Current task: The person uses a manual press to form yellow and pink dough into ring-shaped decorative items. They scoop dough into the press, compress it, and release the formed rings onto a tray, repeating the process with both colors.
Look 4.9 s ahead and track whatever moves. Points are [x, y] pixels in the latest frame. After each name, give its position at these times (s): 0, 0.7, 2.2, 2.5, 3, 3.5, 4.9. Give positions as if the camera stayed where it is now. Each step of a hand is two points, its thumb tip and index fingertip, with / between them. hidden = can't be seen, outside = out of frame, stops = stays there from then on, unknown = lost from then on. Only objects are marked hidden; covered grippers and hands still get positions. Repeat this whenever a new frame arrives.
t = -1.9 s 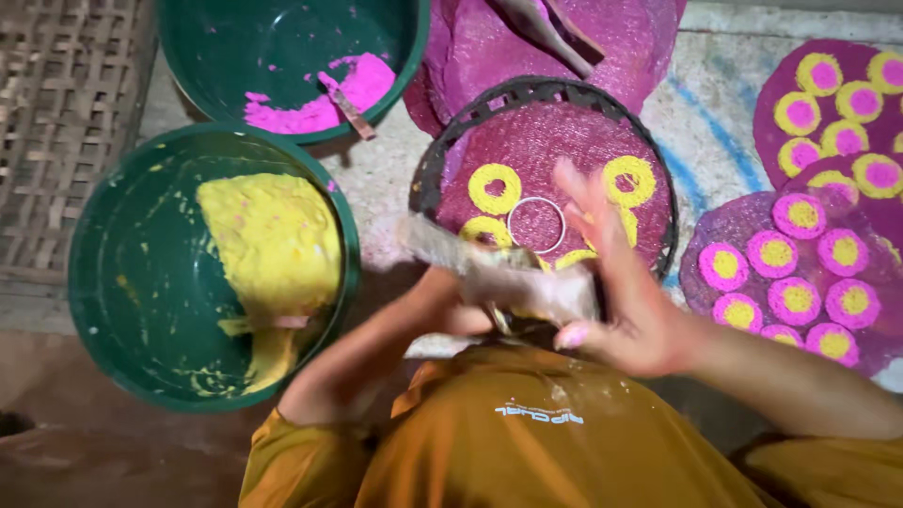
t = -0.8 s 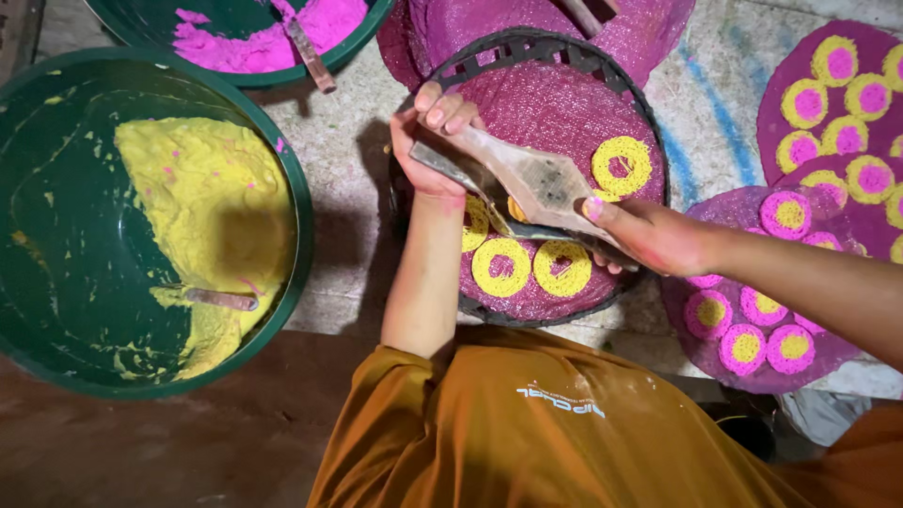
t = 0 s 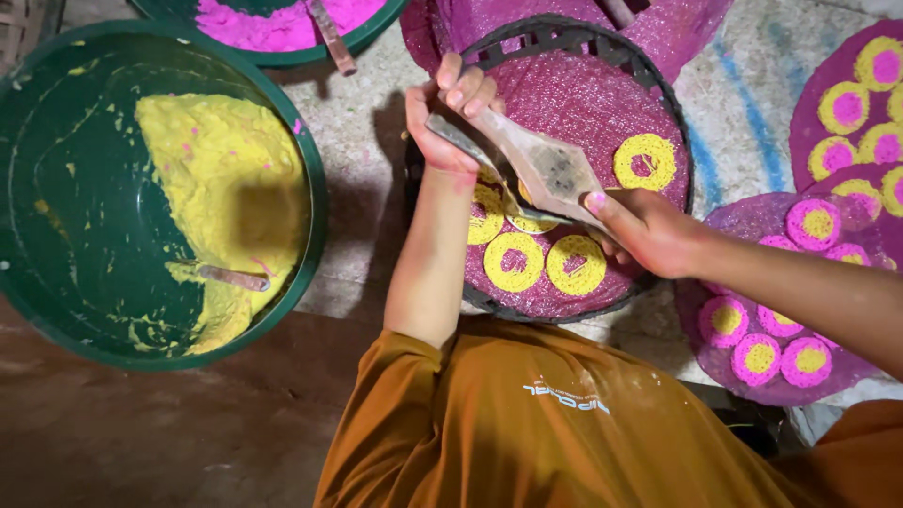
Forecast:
wooden press with yellow dough: [543, 176] [743, 200] [739, 226] [751, 222] [785, 235] [742, 181] [623, 165]
white ring mold: [531, 206] [558, 193] [596, 202] [618, 191] [564, 144] stops
black basket tray with purple mesh: [550, 169] [550, 169] [550, 169] [550, 169] [539, 147] [534, 173] [557, 179]
left hand: [420, 86]/[443, 92] [546, 212]/[575, 181] [549, 229]/[554, 147] [556, 214]/[564, 127] [437, 53]/[445, 19] [416, 234]/[387, 202] [489, 54]/[552, 37]
right hand: [595, 201]/[594, 238] [806, 267]/[722, 231] [780, 294]/[707, 272] [789, 299]/[715, 266] [806, 313]/[736, 268] [780, 258]/[703, 223] [679, 212]/[634, 241]

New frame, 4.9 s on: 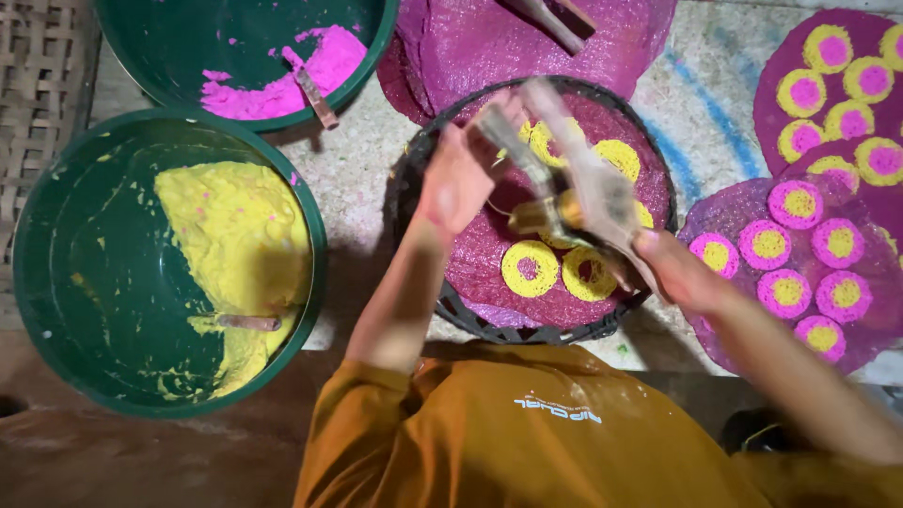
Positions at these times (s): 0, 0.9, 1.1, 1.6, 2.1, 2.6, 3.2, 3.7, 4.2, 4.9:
wooden press with yellow dough: [581, 198] [528, 152] [512, 147] [582, 162] [706, 203] [685, 227] outside outside [47, 378] [12, 343]
white ring mold: [508, 188] [508, 188] [508, 188] [508, 188] [525, 194] [477, 259] [439, 260] stops
spatula with yellow dough: [240, 323] [240, 323] [240, 323] [240, 323] [240, 323] [240, 323] [240, 323] [240, 323] [240, 323] [227, 285]
left hand: [444, 117]/[502, 96] [416, 102]/[431, 115] [397, 87]/[416, 104] [456, 123]/[484, 113] [534, 212]/[490, 152] [496, 278]/[447, 201] [324, 507]/[351, 456] outside [99, 417]/[102, 377] [78, 370]/[23, 338]
right hand: [642, 235]/[610, 265] [565, 169]/[586, 173] [549, 165]/[568, 168] [641, 180]/[639, 193] [753, 260]/[693, 257] [715, 281]/[667, 274] outside/[350, 455] outside [226, 316]/[228, 274] [260, 297]/[251, 287]

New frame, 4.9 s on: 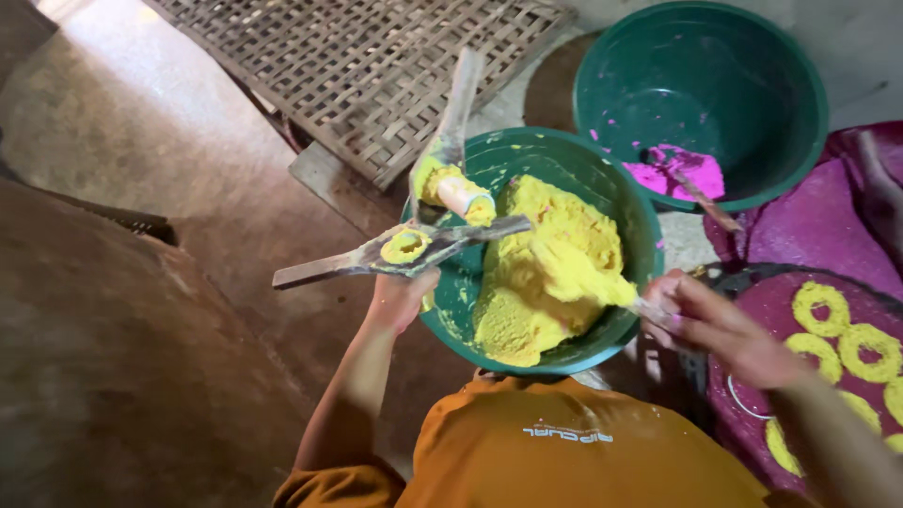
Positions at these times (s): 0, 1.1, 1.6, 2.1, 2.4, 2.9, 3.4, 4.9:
wooden press with yellow dough: [423, 226] [484, 246] [427, 195] [452, 209] [473, 246] [457, 249] [474, 230] [881, 436]
spatula with yellow dough: [621, 294] [569, 259] [493, 276] [534, 239] [550, 246] [551, 265] [549, 335] [549, 335]
left hand: [437, 271]/[428, 227] [496, 267]/[486, 217] [450, 210]/[421, 172] [460, 214]/[421, 166] [498, 265]/[480, 211] [472, 266]/[461, 218] [490, 289]/[496, 259] [803, 312]/[825, 313]
right hand: [666, 321]/[639, 307] [555, 280]/[543, 262] [539, 287]/[517, 262] [575, 257]/[562, 242] [532, 267]/[524, 247] [525, 272]/[517, 254] [567, 295]/[563, 247] outside

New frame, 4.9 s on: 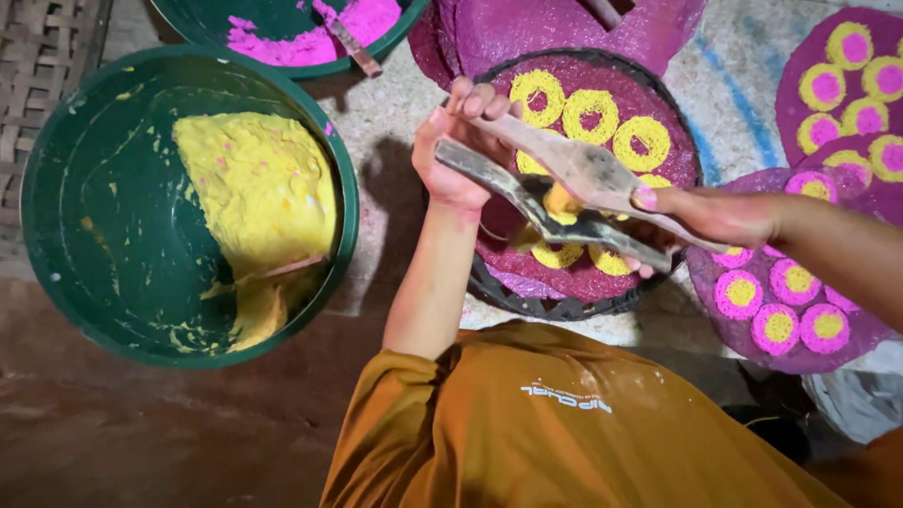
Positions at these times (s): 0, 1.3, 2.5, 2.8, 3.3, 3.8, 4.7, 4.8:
wooden press with yellow dough: [567, 190] [515, 193] [755, 228] [747, 231] [750, 231] [751, 224] [694, 209] [670, 200]
white ring mold: [501, 216] [501, 216] [519, 222] [524, 222] [526, 224] [519, 185] [493, 213] [493, 213]
black basket tray with purple mesh: [581, 183] [581, 183] [581, 183] [581, 183] [581, 183] [581, 183] [561, 191] [564, 189]
left hand: [432, 114]/[455, 100] [392, 132]/[412, 131] [523, 210]/[524, 210] [517, 215]/[521, 209] [516, 264]/[498, 180] [510, 224]/[473, 139] [427, 203]/[420, 177] [435, 223]/[420, 195]
right hand: [637, 194]/[619, 254] [568, 205]/[579, 244] [801, 297]/[716, 262] [795, 305]/[706, 274] [791, 304]/[708, 275] [794, 293]/[705, 264] [741, 273]/[667, 252] [721, 263]/[646, 247]

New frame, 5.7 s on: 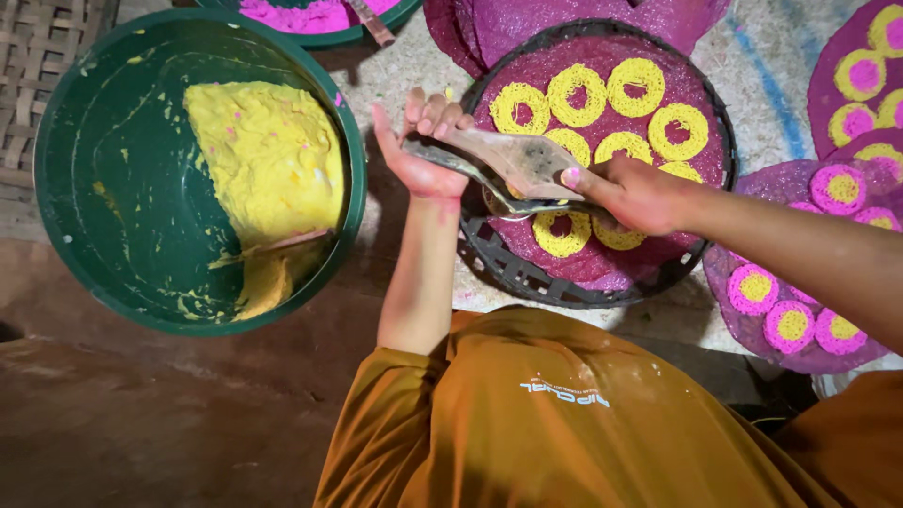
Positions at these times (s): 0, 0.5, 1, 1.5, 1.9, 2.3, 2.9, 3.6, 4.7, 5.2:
wooden press with yellow dough: [522, 169] [529, 153] [542, 149] [557, 130] [616, 125] [802, 24] [759, 8] stops
wooden press with pink dough: outside outside outside outside outside outside outside [553, 68] [449, 171] outside
white ring mold: [511, 193] [511, 193] [511, 193] [511, 193] [534, 194] [471, 196] [432, 234] hidden [409, 219] [409, 219]
left hand: [373, 110]/[412, 125] [388, 81]/[424, 104] [419, 98]/[444, 112] [484, 135]/[510, 138] [523, 238]/[506, 146] [470, 232]/[422, 175] [452, 242]/[396, 206] [433, 75]/[445, 25] [357, 132]/[370, 138] [292, 446]/[307, 409]
right hand: [570, 177]/[588, 210] [573, 170]/[584, 171] [591, 161]/[614, 178] [617, 153]/[618, 168] [682, 154]/[652, 181] [809, 73]/[801, 87] outside [633, 78]/[624, 137] [546, 217]/[514, 166] outside/[303, 439]

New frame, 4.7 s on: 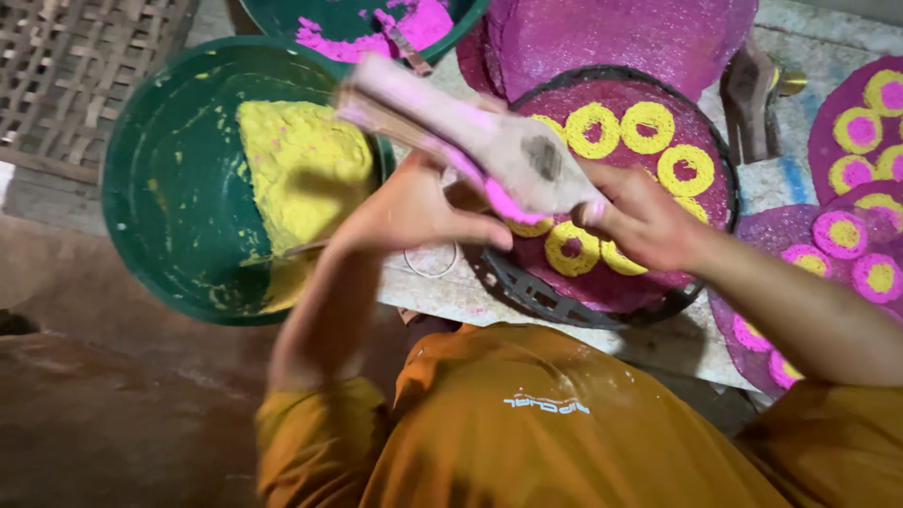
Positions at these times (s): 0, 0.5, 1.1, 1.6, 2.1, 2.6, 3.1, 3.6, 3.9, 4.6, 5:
wooden press with pink dough: [515, 167] [288, 469] [112, 288] [228, 218] [247, 189] [238, 131] outside outside outside outside outside
spatula with pink dough: [404, 44] [404, 44] [404, 44] [404, 44] [404, 44] [404, 44] outside outside outside outside outside
left hand: [439, 135]/[445, 141] [346, 407]/[360, 377] [212, 302]/[243, 281] [261, 280]/[273, 267] [272, 249]/[286, 235] [264, 194]/[267, 177] outside outside outside outside [210, 61]/outside
right hand: [587, 215]/[558, 177] [353, 449]/[375, 381] [317, 172]/[294, 161] [256, 287]/[208, 259] [347, 146]/[339, 140] [487, 8]/outside outside [461, 1]/[463, 2] [434, 12]/[431, 12] outside [258, 2]/outside

